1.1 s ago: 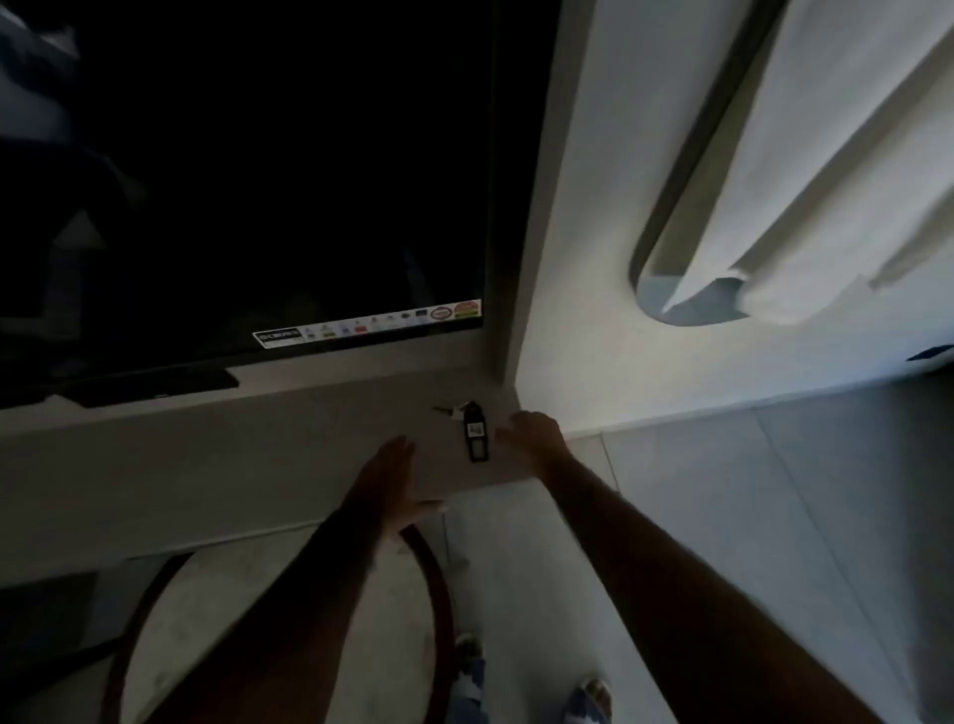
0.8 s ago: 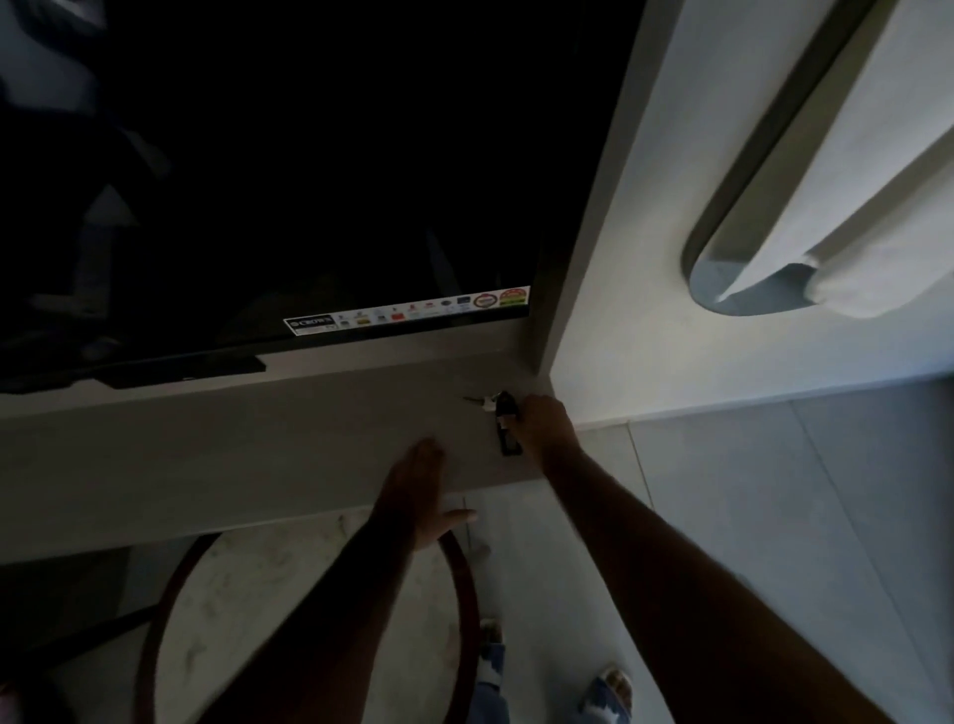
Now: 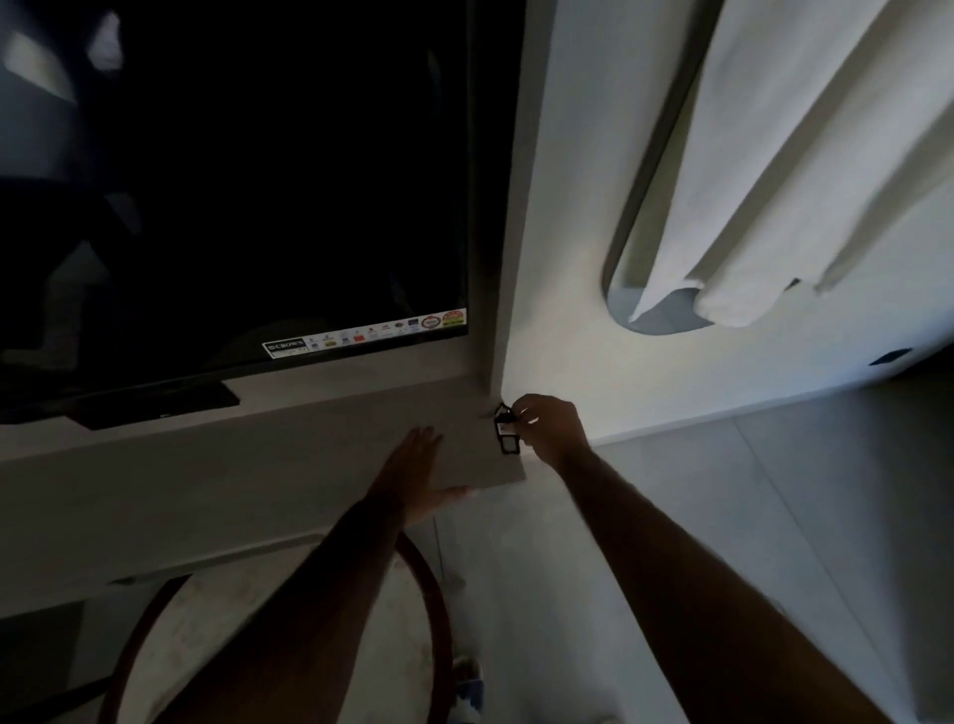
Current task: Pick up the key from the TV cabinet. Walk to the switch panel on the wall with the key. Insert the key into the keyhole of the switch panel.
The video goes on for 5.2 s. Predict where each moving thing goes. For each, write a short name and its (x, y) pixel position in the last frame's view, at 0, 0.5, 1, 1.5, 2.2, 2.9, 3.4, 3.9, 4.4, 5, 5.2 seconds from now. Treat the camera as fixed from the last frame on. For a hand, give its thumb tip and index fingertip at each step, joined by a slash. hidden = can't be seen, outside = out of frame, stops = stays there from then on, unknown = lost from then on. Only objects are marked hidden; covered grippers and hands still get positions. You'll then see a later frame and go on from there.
key with black tag: (507, 427) (659, 375) outside outside outside outside outside outside outside outside outside
left hand: (474, 486)/(436, 427) (636, 438)/(577, 340) outside/(884, 182) outside outside outside outside outside outside outside outside
right hand: (506, 430)/(518, 425) (658, 387)/(676, 374) outside outside outside outside outside outside outside outside outside

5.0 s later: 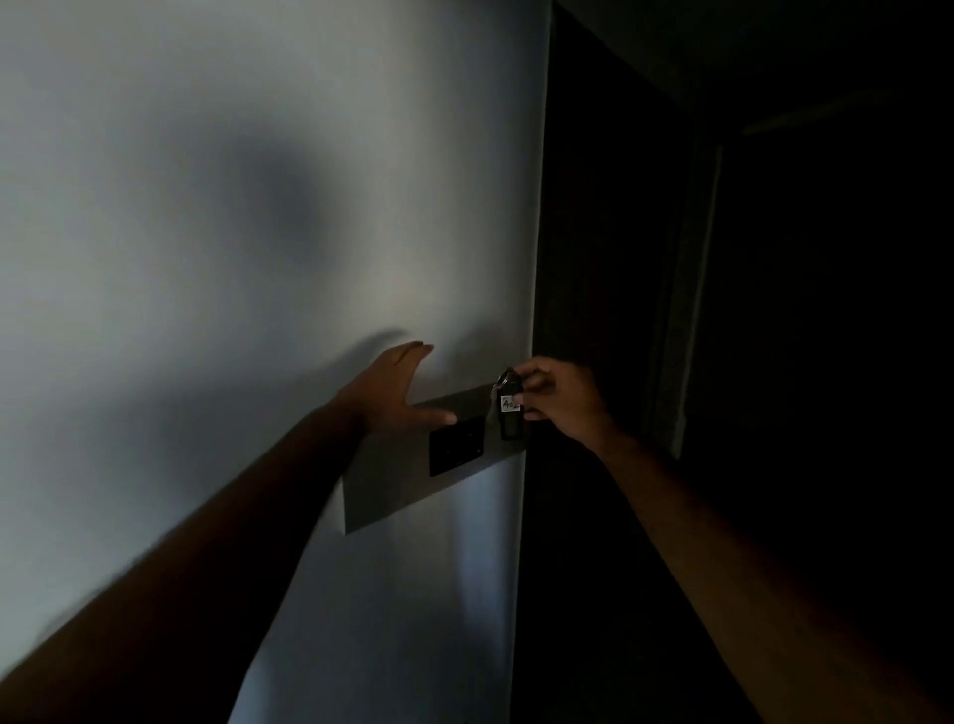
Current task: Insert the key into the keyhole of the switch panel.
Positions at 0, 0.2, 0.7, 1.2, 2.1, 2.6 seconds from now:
key with black tag: (510, 403) (508, 384) (499, 385) (483, 381) (479, 402) (469, 412)
left hand: (454, 416)/(426, 345) (460, 405)/(430, 338) (467, 412)/(436, 353) (466, 398)/(434, 339) (464, 372)/(421, 325) (456, 378)/(418, 328)
right hand: (520, 402)/(518, 375) (516, 383)/(512, 358) (503, 383)/(499, 363) (486, 379)/(483, 361) (483, 403)/(480, 389) (473, 411)/(470, 399)

